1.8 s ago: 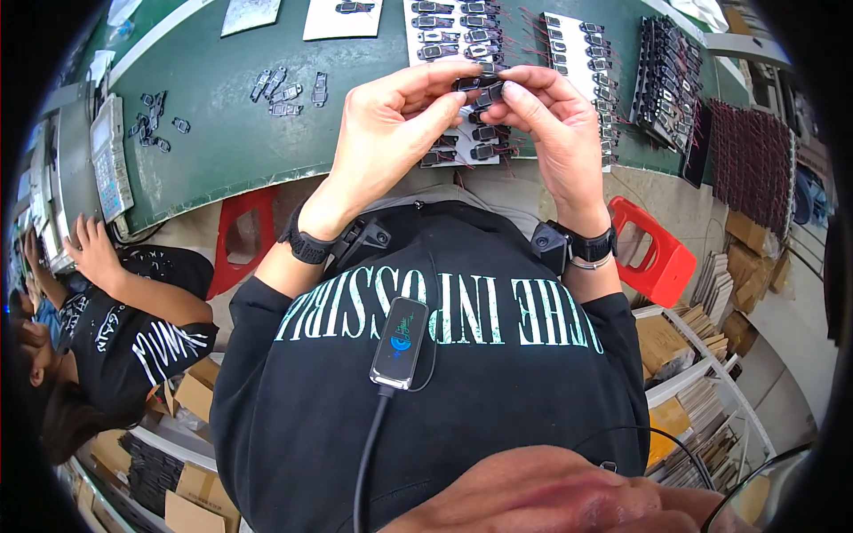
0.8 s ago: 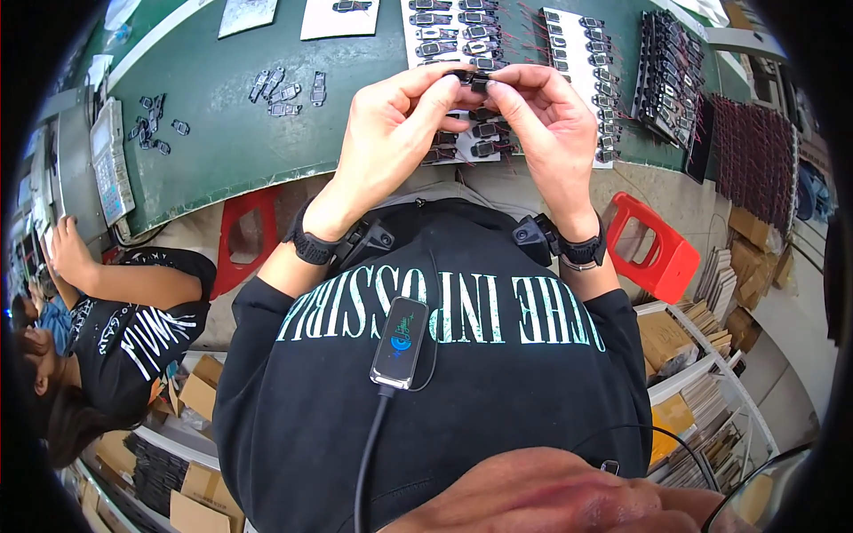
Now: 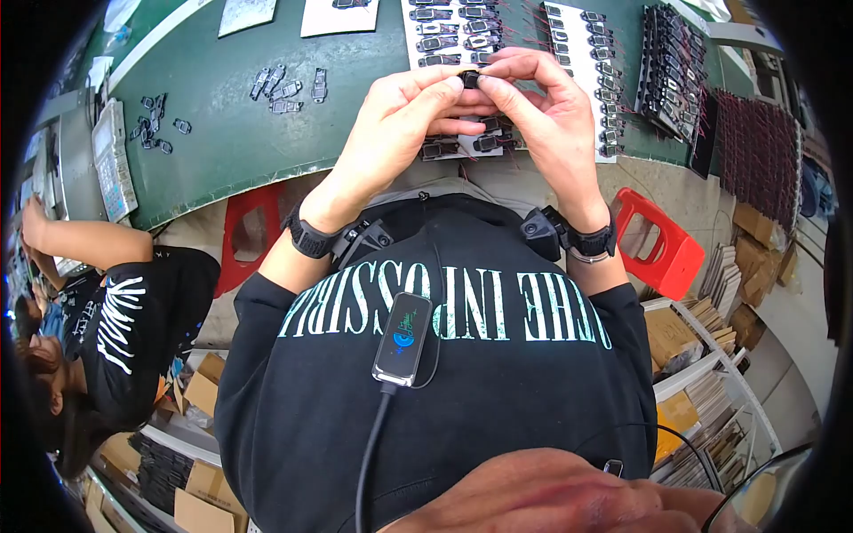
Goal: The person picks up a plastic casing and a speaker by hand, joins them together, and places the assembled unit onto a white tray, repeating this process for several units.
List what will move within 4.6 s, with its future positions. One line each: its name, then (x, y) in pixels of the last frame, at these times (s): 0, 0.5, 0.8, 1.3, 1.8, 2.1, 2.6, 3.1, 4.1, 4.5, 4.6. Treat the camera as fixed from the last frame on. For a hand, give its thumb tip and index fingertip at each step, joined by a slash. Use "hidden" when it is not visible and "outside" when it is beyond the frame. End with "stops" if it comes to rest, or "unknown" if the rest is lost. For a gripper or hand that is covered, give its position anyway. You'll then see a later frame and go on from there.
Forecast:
black plastic casing: (469, 79) (475, 85) (479, 86) (473, 86) (474, 84) (467, 82) (474, 87) (485, 93) (599, 140) (591, 133) hidden
left hand: (455, 80)/(482, 78) (467, 88)/(491, 87) (471, 86)/(495, 89) (461, 83)/(486, 88) (465, 85)/(491, 87) (456, 85)/(483, 89) (462, 85)/(488, 92) (479, 97)/(502, 109) (490, 90)/(494, 52) (438, 73)/(451, 52) (388, 53)/(401, 32)

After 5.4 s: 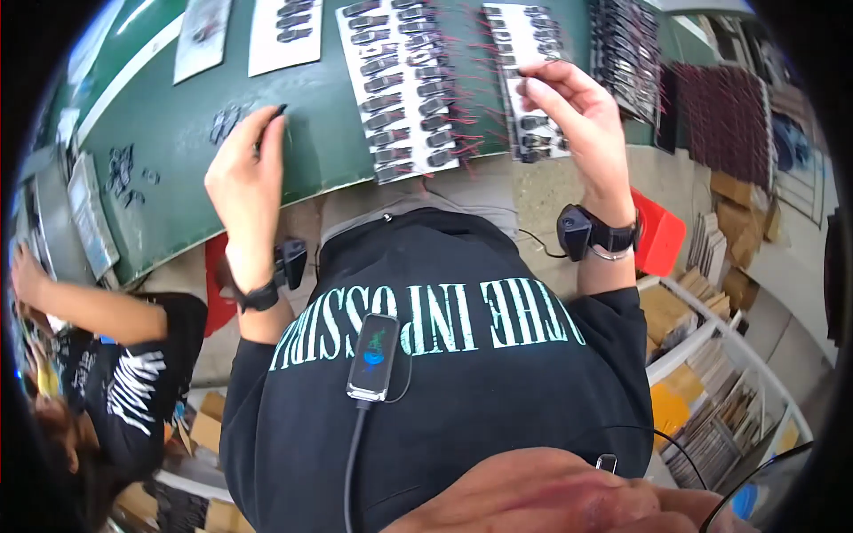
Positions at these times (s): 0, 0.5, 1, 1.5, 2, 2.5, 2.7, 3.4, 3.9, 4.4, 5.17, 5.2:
black plastic casing: (279, 112) (424, 91) (399, 87) (399, 86) (425, 99) (430, 97) (433, 99) (421, 98) (430, 100) (422, 103) (420, 93) (417, 93)
small wired speaker: (524, 85) (433, 81) (409, 88) hidden hidden hidden hidden hidden hidden hidden hidden hidden
left hand: (288, 120)/(284, 107) (411, 96)/(422, 73) (397, 95)/(408, 70) (384, 85)/(405, 72) (411, 102)/(428, 83) (416, 102)/(433, 86) (422, 102)/(439, 88) (416, 101)/(435, 96) (414, 100)/(429, 92) (408, 95)/(426, 97) (400, 82)/(416, 92) (398, 80)/(417, 92)
right hand: (532, 90)/(524, 70) (451, 85)/(444, 72) (425, 88)/(426, 73) (426, 96)/(426, 81) (446, 102)/(442, 88) (454, 97)/(450, 83) (456, 97)/(453, 83) (442, 101)/(437, 85) (446, 94)/(437, 85) (436, 95)/(429, 78) (442, 87)/(431, 81) (443, 87)/(433, 81)

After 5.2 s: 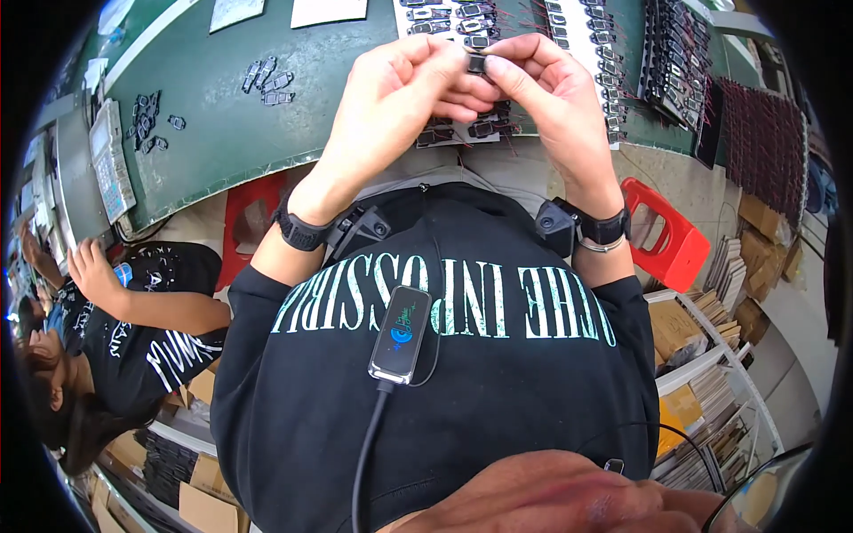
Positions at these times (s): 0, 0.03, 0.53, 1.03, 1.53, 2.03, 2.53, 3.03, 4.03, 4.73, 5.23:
black plastic casing: (476, 64) (473, 64) (487, 69) (589, 99) (596, 104) stops
black plastic casing: (277, 97) (277, 97) (277, 97) (277, 97) (277, 97) (277, 97) (278, 103) (384, 48) (494, 72) (490, 89) (511, 105)
small wired speaker: hidden hidden hidden hidden hidden hidden (584, 73) (603, 60) (509, 70) (493, 87) (510, 100)
left hand: (456, 50)/(470, 63) (455, 48)/(472, 63) (476, 76)/(480, 70) (479, 76)/(487, 49) (340, 43)/(354, 25) (281, 111)/(277, 95) (278, 112)/(277, 91) (357, 61)/(373, 36) (471, 77)/(494, 51) (481, 99)/(500, 68) (497, 112)/(508, 71)
right hand: (497, 62)/(485, 54) (498, 62)/(487, 54) (499, 77)/(505, 59) (601, 98)/(602, 86) (609, 81)/(605, 70) (599, 78)/(595, 61) (585, 80)/(590, 65) (618, 75)/(601, 56) (527, 78)/(521, 60) (517, 86)/(509, 68) (523, 107)/(511, 87)

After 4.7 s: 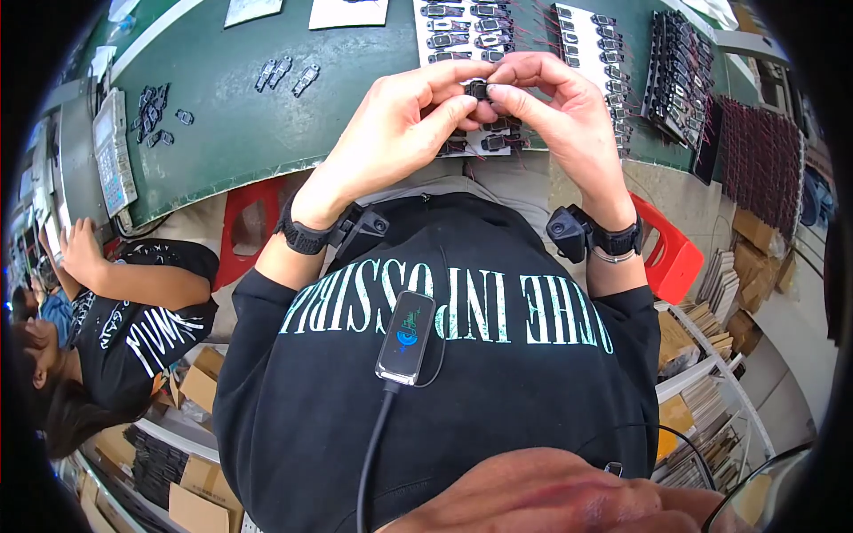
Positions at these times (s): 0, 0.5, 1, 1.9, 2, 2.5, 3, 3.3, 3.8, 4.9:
black plastic casing: (476, 89) (494, 103) (577, 85) (569, 57) (570, 61) (574, 81) (578, 101) stops
black plastic casing: (305, 80) (305, 80) (305, 80) (305, 80) (305, 80) (303, 66) (338, 46) (365, 47) (452, 59) (456, 79)
small wired speaker: (480, 89) (495, 101) (577, 85) hidden hidden hidden hidden hidden hidden hidden
small wired speaker: hidden hidden hidden hidden hidden hidden (573, 62) (564, 45) (471, 78) (459, 79)
left hand: (468, 101)/(487, 72) (483, 112)/(494, 74) (474, 94)/(477, 37) (270, 55)/(281, 35) (254, 65)/(262, 48) (304, 72)/(300, 59) (328, 50)/(333, 23) (343, 41)/(348, 17) (425, 57)/(425, 39) (436, 82)/(443, 74)
right hand: (503, 89)/(496, 72) (507, 107)/(497, 89) (581, 98)/(577, 83) (573, 66)/(570, 53) (578, 69)/(575, 56) (565, 64)/(565, 51) (575, 67)/(573, 50) (581, 64)/(580, 43) (485, 87)/(487, 66) (473, 91)/(474, 78)

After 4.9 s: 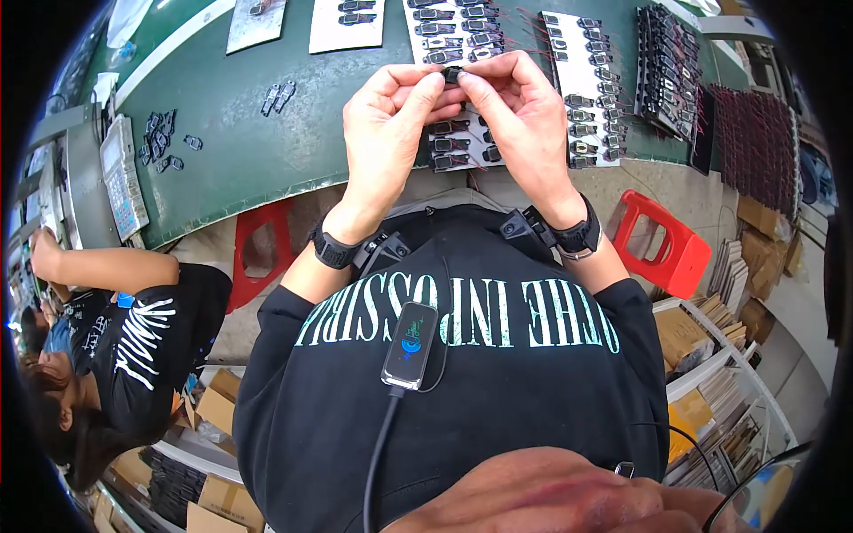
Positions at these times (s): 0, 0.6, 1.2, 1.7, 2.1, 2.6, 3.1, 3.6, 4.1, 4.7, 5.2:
black plastic casing: (578, 101) (578, 101) (578, 101) (578, 101) (578, 101) (578, 101) (560, 82) (560, 69) stops
black plastic casing: (452, 75) (459, 98) (456, 89) (460, 73) (534, 50) (558, 70) (556, 58) stops
black plastic casing: (284, 96) (284, 96) (284, 96) (284, 96) (284, 96) (284, 96) (284, 96) (284, 96) (284, 96) (280, 83) (303, 31)
small wired speaker: (454, 75) (461, 99) (457, 88) (460, 70) (535, 46) (561, 67) hidden hidden hidden hidden hidden
small wired speaker: hidden hidden hidden hidden hidden hidden hidden hidden hidden (545, 45) outside
left hand: (433, 79)/(439, 71) (444, 105)/(447, 92) (441, 90)/(444, 80) (443, 78)/(444, 68) (433, 71)/(432, 46) (404, 68)/(411, 51) (374, 69)/(384, 55) (362, 68)/(372, 54) (231, 92)/(234, 79) (280, 90)/(274, 82) (297, 46)/(305, 27)
right hand: (469, 84)/(468, 72) (473, 102)/(474, 90) (471, 86)/(468, 80) (467, 77)/(466, 62) (540, 57)/(538, 42) (564, 66)/(561, 55) (577, 87)/(577, 79) (572, 54)/(572, 41) (560, 48)/(559, 35) (554, 52)/(552, 37) (527, 2)/outside

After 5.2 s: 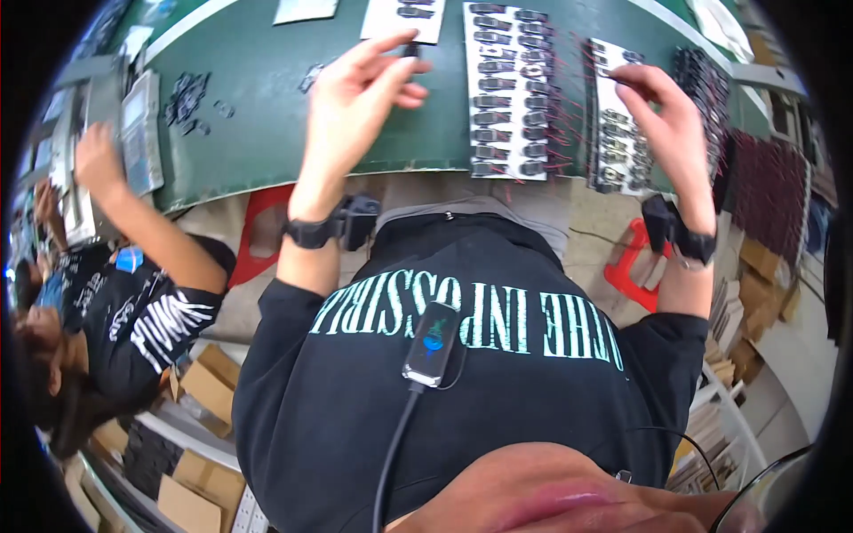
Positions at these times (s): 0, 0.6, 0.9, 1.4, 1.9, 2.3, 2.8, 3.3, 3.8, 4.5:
black plastic casing: (412, 53) (453, 75) (476, 84) (472, 90) (496, 102) (506, 110) (525, 135) (546, 144) (628, 126) hidden
small wired speaker: (617, 80) (538, 118) (498, 104) (475, 90) (498, 102) (506, 109) (525, 134) (547, 143) (630, 126) hidden
left hand: (408, 74)/(414, 50) (454, 79)/(464, 62) (457, 82)/(465, 59) (456, 92)/(468, 75) (479, 103)/(492, 87) (489, 113)/(502, 94) (511, 139)/(515, 116) (530, 145)/(541, 129) (513, 132)/(524, 106) (428, 110)/(442, 90)
right hand: (620, 104)/(615, 86) (548, 121)/(546, 107) (512, 114)/(511, 95) (489, 104)/(488, 85) (512, 109)/(512, 98) (517, 114)/(518, 94) (536, 140)/(537, 116) (560, 146)/(550, 120) (633, 128)/(629, 116) (614, 93)/(613, 81)

